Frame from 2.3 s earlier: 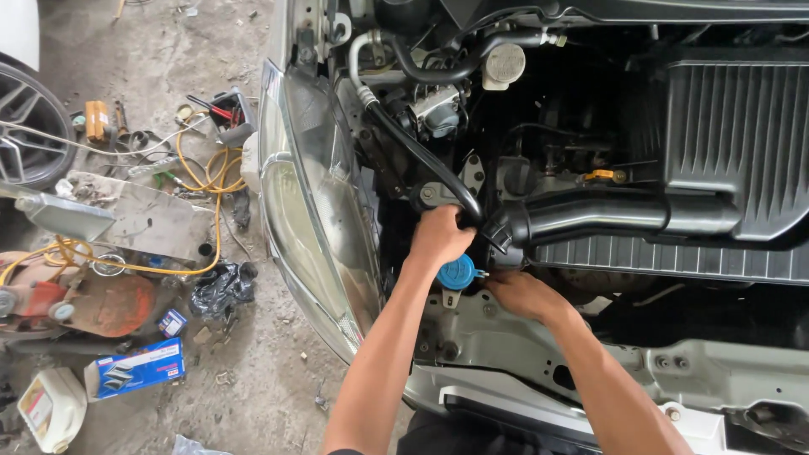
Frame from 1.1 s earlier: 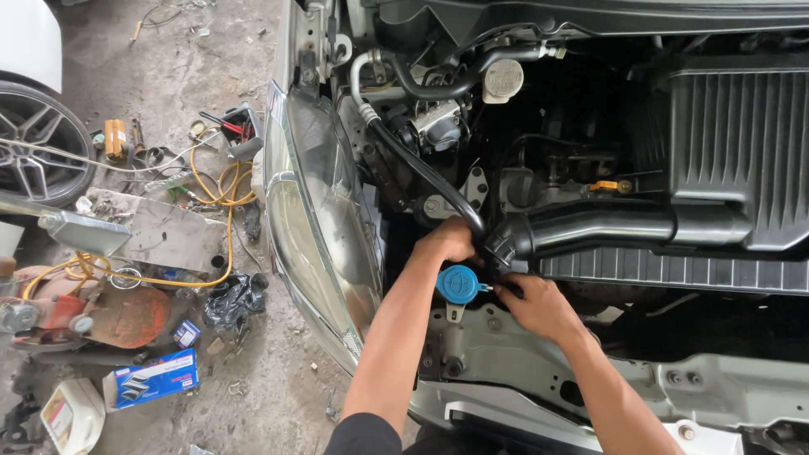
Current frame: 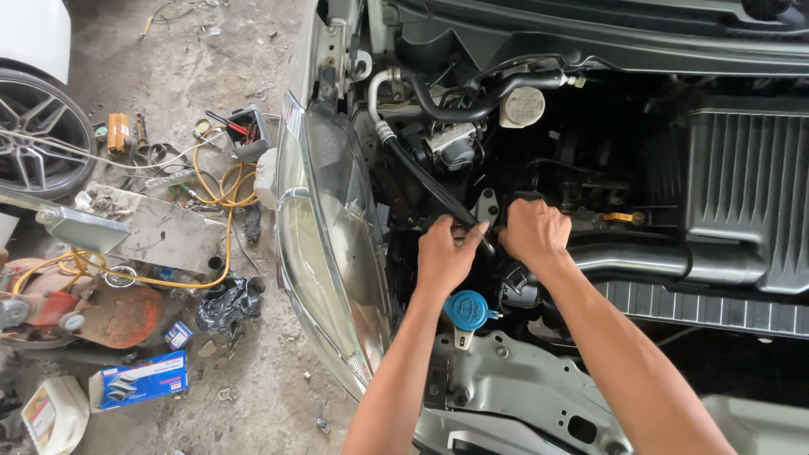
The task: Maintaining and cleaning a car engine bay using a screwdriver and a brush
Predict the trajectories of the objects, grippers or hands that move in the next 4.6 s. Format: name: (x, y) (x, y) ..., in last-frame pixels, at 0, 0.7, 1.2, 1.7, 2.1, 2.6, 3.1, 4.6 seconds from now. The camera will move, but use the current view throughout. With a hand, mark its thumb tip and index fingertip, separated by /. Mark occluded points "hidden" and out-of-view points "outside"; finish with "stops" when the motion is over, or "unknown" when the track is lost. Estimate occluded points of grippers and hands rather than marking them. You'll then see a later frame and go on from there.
left hand: (486, 223)/(463, 221) (484, 226)/(473, 219) (492, 224)/(485, 220) (494, 219)/(479, 214) (492, 218)/(482, 211) (494, 220)/(487, 217) (497, 219)/(482, 213) (494, 219)/(480, 213)
right hand: (513, 229)/(520, 227) (529, 191)/(526, 202) (535, 186)/(514, 193) (535, 168)/(518, 164) (531, 168)/(521, 161) (580, 163)/(580, 170) (626, 170)/(613, 166) (608, 184)/(580, 177)

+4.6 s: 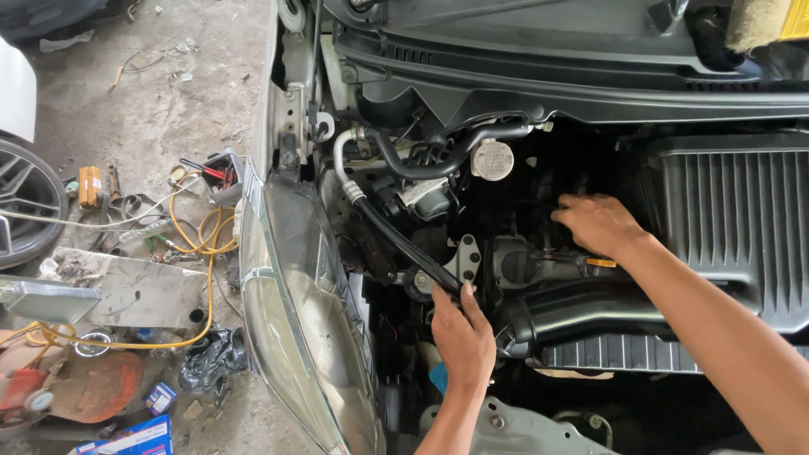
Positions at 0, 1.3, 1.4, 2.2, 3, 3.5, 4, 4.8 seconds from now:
left hand: (467, 288)/(453, 279) (464, 291)/(454, 281) (463, 291)/(454, 284) (374, 220)/(388, 224) (351, 177)/(347, 176) (362, 163)/(343, 136) (395, 158)/(367, 151) (454, 170)/(445, 161)
right hand: (584, 227)/(555, 220) (558, 241)/(550, 232) (560, 243)/(551, 231) (460, 326)/(473, 308) (460, 322)/(472, 306) (462, 319)/(473, 304) (465, 320)/(478, 308) (466, 318)/(481, 305)

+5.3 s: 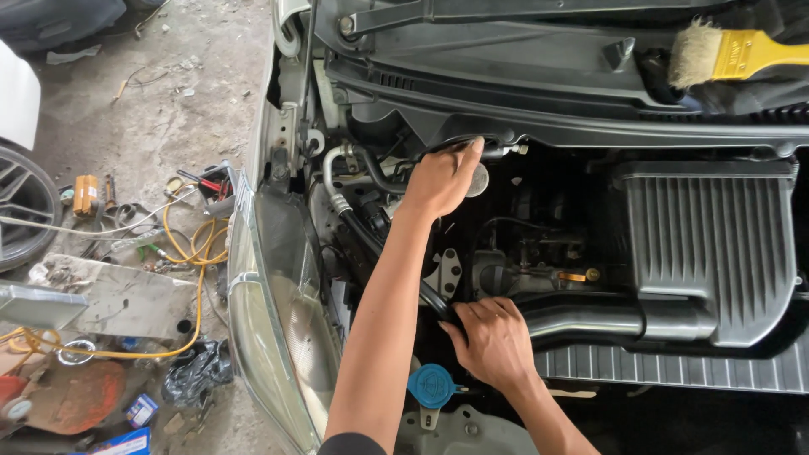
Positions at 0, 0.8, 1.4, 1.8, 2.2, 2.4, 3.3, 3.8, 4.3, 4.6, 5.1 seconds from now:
left hand: (478, 143)/(479, 152) (424, 201)/(428, 173) (405, 196)/(414, 184) (406, 200)/(415, 182) (358, 294)/(350, 292) (358, 290)/(348, 293) (345, 208)/(340, 206) (321, 180)/(323, 196) (331, 162)/(333, 176) (328, 177)/(334, 186) (324, 182)/(336, 184)
right hand: (445, 323)/(460, 313) (444, 327)/(458, 312) (443, 325)/(456, 311) (443, 328)/(455, 313) (383, 327)/(376, 319) (378, 331)/(382, 327) (366, 197)/(370, 190) (388, 143)/(385, 146) (382, 248)/(376, 229) (453, 290)/(458, 279) (457, 291)/(465, 298)

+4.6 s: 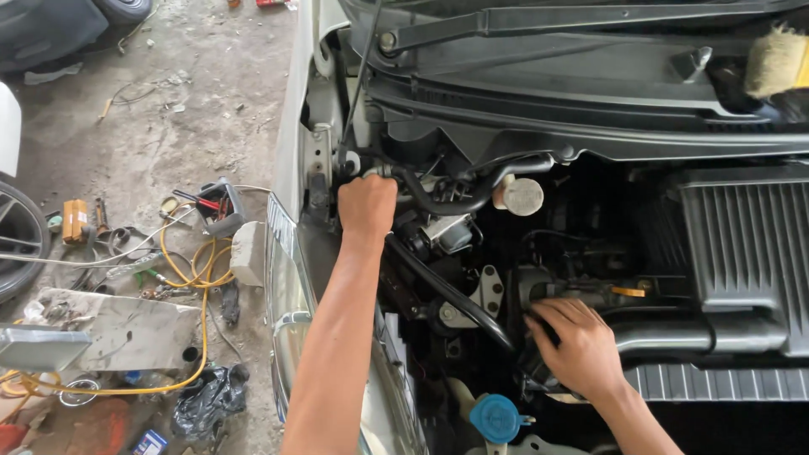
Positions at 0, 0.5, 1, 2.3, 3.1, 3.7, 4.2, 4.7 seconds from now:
yellow-handled paintbrush: (789, 63) (789, 63) (789, 63) (789, 63) (802, 68) outside outside outside
dark cleaning cloth: (736, 86) (736, 86) (736, 86) (736, 86) (736, 86) (737, 72) outside outside
left hand: (372, 202)/(381, 212) (367, 207)/(380, 209) (377, 204)/(381, 210) (667, 335)/(623, 323) (660, 341)/(651, 364) (666, 341)/(662, 370) (659, 343)/(652, 363) outside
right hand: (530, 320)/(532, 308) (532, 321)/(539, 326) (542, 321)/(552, 333) (662, 342)/(651, 334) outside outside outside outside

